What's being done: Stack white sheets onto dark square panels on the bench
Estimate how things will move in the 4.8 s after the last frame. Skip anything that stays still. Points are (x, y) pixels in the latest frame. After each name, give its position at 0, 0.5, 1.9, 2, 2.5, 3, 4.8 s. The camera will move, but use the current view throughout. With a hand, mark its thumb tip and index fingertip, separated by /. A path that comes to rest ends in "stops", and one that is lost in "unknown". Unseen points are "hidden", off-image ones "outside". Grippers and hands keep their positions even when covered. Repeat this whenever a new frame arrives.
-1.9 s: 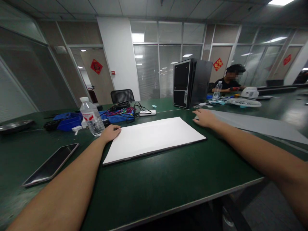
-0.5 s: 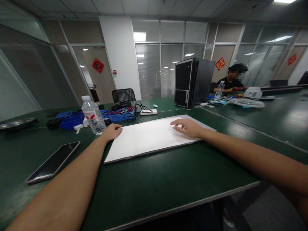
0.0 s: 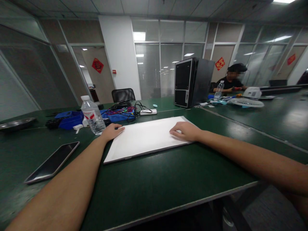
right hand: (171, 134)/(170, 134) (172, 140)/(167, 138) (173, 150)/(164, 142) (173, 150)/(164, 143) (172, 150)/(163, 141) (184, 123)/(187, 122) (166, 152)/(159, 147)

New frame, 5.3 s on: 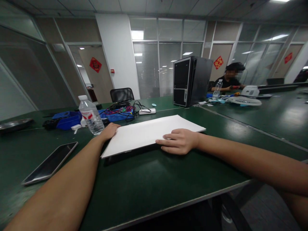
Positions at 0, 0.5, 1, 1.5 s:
translucent white sheet: (150, 132) (152, 123) (153, 121) hidden
dark flat display panel: (152, 147) (153, 134) (156, 127) (173, 115)
left hand: (121, 129)/(122, 129) (124, 135)/(125, 131) (126, 133)/(125, 132) (128, 132)/(127, 128)
right hand: (168, 149)/(163, 149) (177, 127)/(169, 126) (176, 123)/(171, 118) (191, 107)/(186, 101)

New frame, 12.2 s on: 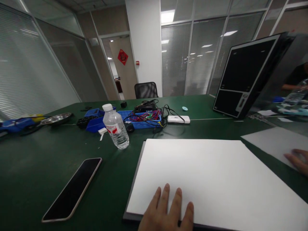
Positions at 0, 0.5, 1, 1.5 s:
translucent white sheet: hidden (287, 142) (296, 148) outside
left hand: (188, 214)/(190, 204) outside/(187, 204) (198, 229)/(190, 205) outside/(203, 223)

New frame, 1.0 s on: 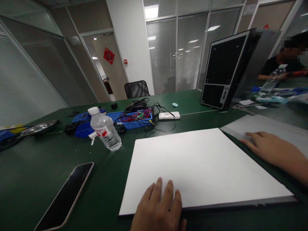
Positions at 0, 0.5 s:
translucent white sheet: (267, 132) (293, 141)
left hand: (185, 212)/(179, 193) (186, 223)/(189, 207)
right hand: (243, 139)/(247, 135) (258, 137)/(247, 128)

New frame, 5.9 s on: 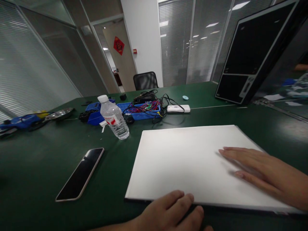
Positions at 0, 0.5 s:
left hand: (206, 227)/(202, 219) (201, 216)/(202, 218)
right hand: (240, 175)/(223, 155) (251, 150)/(242, 138)

